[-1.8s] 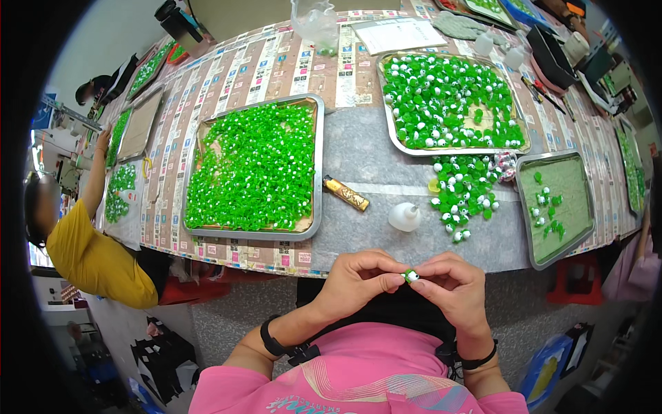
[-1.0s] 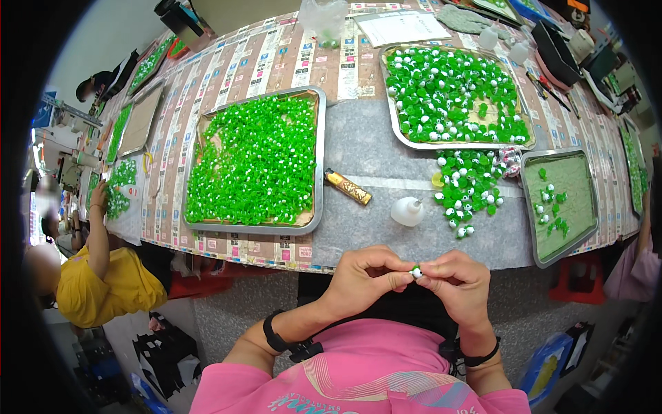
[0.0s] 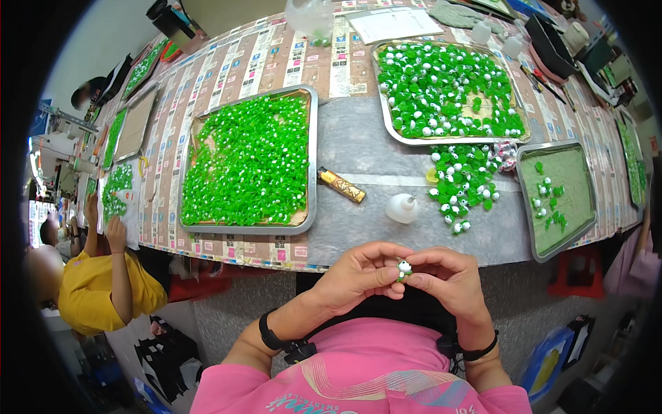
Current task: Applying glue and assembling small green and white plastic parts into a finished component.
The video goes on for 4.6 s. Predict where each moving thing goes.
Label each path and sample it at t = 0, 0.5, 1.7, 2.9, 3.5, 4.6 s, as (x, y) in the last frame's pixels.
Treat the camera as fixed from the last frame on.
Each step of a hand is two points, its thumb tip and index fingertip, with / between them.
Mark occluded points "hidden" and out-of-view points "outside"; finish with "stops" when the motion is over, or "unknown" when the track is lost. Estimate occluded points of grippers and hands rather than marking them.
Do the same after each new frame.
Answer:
left hand: (395, 269)/(409, 252) (392, 271)/(403, 259) (401, 276)/(402, 256) (270, 191)/(261, 176) (277, 174)/(274, 164) (278, 182)/(277, 176)
right hand: (412, 278)/(409, 259) (408, 278)/(407, 263) (415, 274)/(403, 259) (563, 219)/(570, 208) (466, 230)/(466, 221) (440, 241)/(440, 232)

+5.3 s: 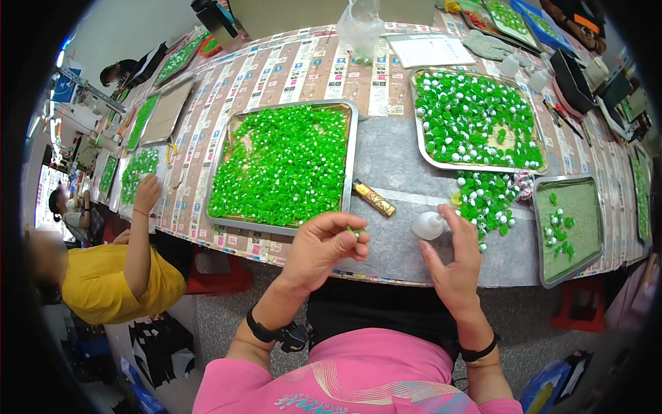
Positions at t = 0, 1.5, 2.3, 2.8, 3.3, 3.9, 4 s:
translucent white glue bottle: (428, 225) (474, 286) (477, 285) (474, 283) (473, 282) (467, 285) (467, 285)
small green plastic body piece: (357, 235) (408, 263) stops
left hand: (353, 235)/(359, 222) (403, 268)/(404, 259) (402, 263)/(407, 256) (400, 259)/(405, 257) (400, 260)/(405, 258) stops
right hand: (428, 244)/(444, 213) (456, 295)/(476, 277) (459, 295)/(478, 276) (456, 293)/(476, 274) (454, 293)/(475, 274) (448, 296)/(470, 277) (448, 296)/(469, 277)

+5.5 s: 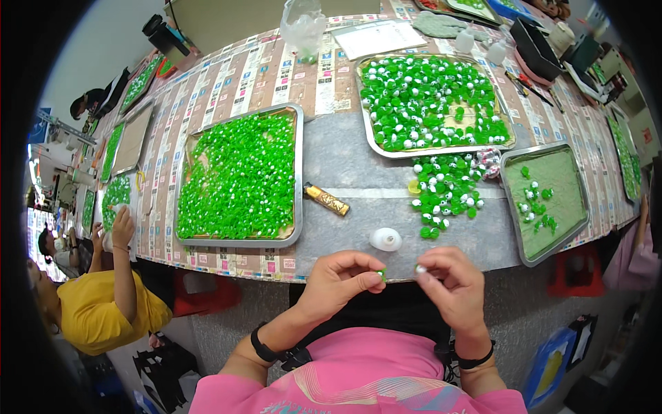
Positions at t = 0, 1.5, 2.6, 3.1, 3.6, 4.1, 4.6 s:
small green plastic body piece: (382, 274) (395, 280) (394, 285) (392, 291) (396, 289) (402, 284) (401, 284)
round white and green plastic head piece: (420, 269) (396, 285) stops
left hand: (377, 276)/(381, 268) (388, 288)/(389, 284) (390, 289)/(397, 271) (386, 289)/(393, 273) (393, 288)/(399, 275) (397, 289)/(398, 273) (397, 290)/(395, 278)
right hand: (420, 276)/(422, 262) (403, 293)/(403, 287) (405, 284)/(408, 266) (402, 287)/(402, 269) (404, 285)/(406, 268) (409, 289)/(408, 267) (407, 290)/(403, 278)

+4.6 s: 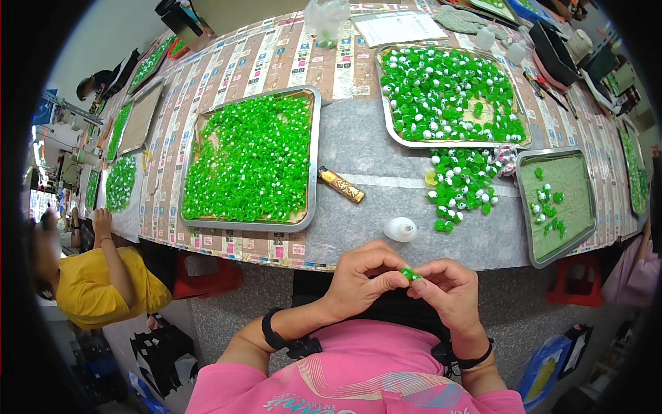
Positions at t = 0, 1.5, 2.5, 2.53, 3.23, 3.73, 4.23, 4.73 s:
translucent white glue bottle: (399, 229) (399, 229) (412, 253) (412, 253) (429, 258) (428, 255) (467, 272) (463, 276)
small green plastic body piece: hidden (312, 209) (323, 213) (330, 220) (397, 259) (390, 255) stops
left hand: (408, 283)/(406, 270) (304, 207)/(306, 199) (318, 215)/(315, 204) (326, 220)/(324, 210) (392, 259)/(395, 252) (385, 260)/(392, 249) stops
right hand: (417, 283)/(414, 270) (400, 244)/(411, 214) (399, 262)/(411, 235) (398, 263)/(410, 236) (402, 262)/(416, 245) (410, 268)/(421, 239) (440, 284)/(468, 260) (439, 290)/(462, 266)

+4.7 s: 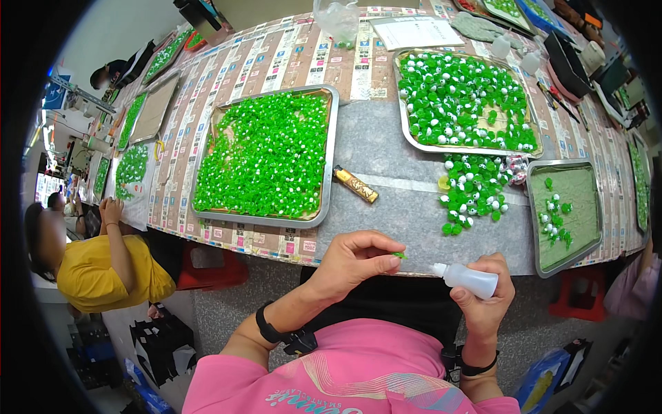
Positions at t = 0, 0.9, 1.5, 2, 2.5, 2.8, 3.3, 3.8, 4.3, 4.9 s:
translucent white glue bottle: (471, 279) (473, 276) (470, 276) (468, 278) (469, 276) (440, 248) (415, 225) stops
small green plastic body piece: (399, 255) (402, 252) (402, 253) (400, 254) (399, 256) (394, 257) (388, 257) (393, 263) (408, 269) (413, 274)
round white and green plastic head piece: hidden hidden hidden hidden hidden hidden hidden (472, 228) (427, 272) (420, 273)
left hand: (394, 263)/(399, 250) (394, 255)/(401, 251) (394, 254)/(403, 251) (394, 258)/(401, 250) (394, 260)/(400, 252) (389, 260)/(394, 254) (385, 262)/(389, 253) (389, 266)/(396, 257) (401, 273)/(408, 262) (403, 276)/(412, 267)
right hand: (447, 293)/(471, 271) (453, 289)/(474, 268) (448, 289)/(470, 267) (443, 292)/(467, 269) (444, 289)/(468, 268) (424, 256)/(441, 234) (441, 240)/(447, 219) (468, 234)/(476, 226) (427, 281)/(431, 267) (424, 282)/(426, 270)

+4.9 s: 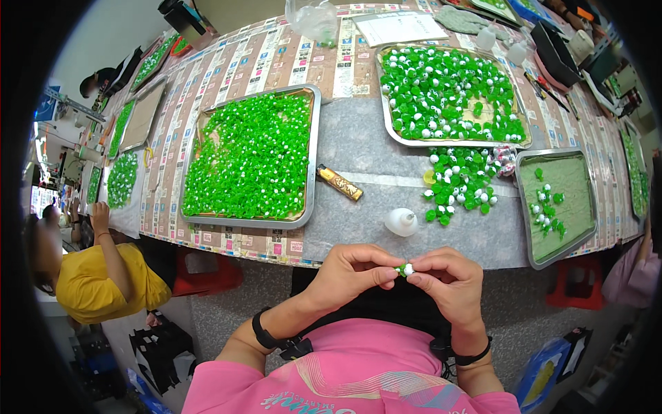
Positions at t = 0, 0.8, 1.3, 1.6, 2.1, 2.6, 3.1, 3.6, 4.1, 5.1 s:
small green plastic body piece: (401, 271) (405, 275) (406, 272) (409, 273) (409, 273) (409, 278) (402, 279) (403, 287) (408, 280) hidden
left hand: (392, 273)/(400, 264) (395, 280)/(402, 273) (398, 277)/(404, 267) (400, 279)/(404, 271) (400, 277)/(405, 269) (403, 281)/(406, 269) (395, 274)/(406, 261) (398, 283)/(406, 270) (402, 282)/(403, 271) (281, 198)/(281, 183)
right hand: (413, 278)/(415, 267) (413, 286)/(413, 280) (416, 283)/(419, 271) (416, 284)/(421, 273) (419, 284)/(420, 271) (417, 285)/(417, 270) (413, 281)/(415, 264) (414, 283)/(417, 267) (415, 286)/(412, 265) (541, 241)/(546, 236)

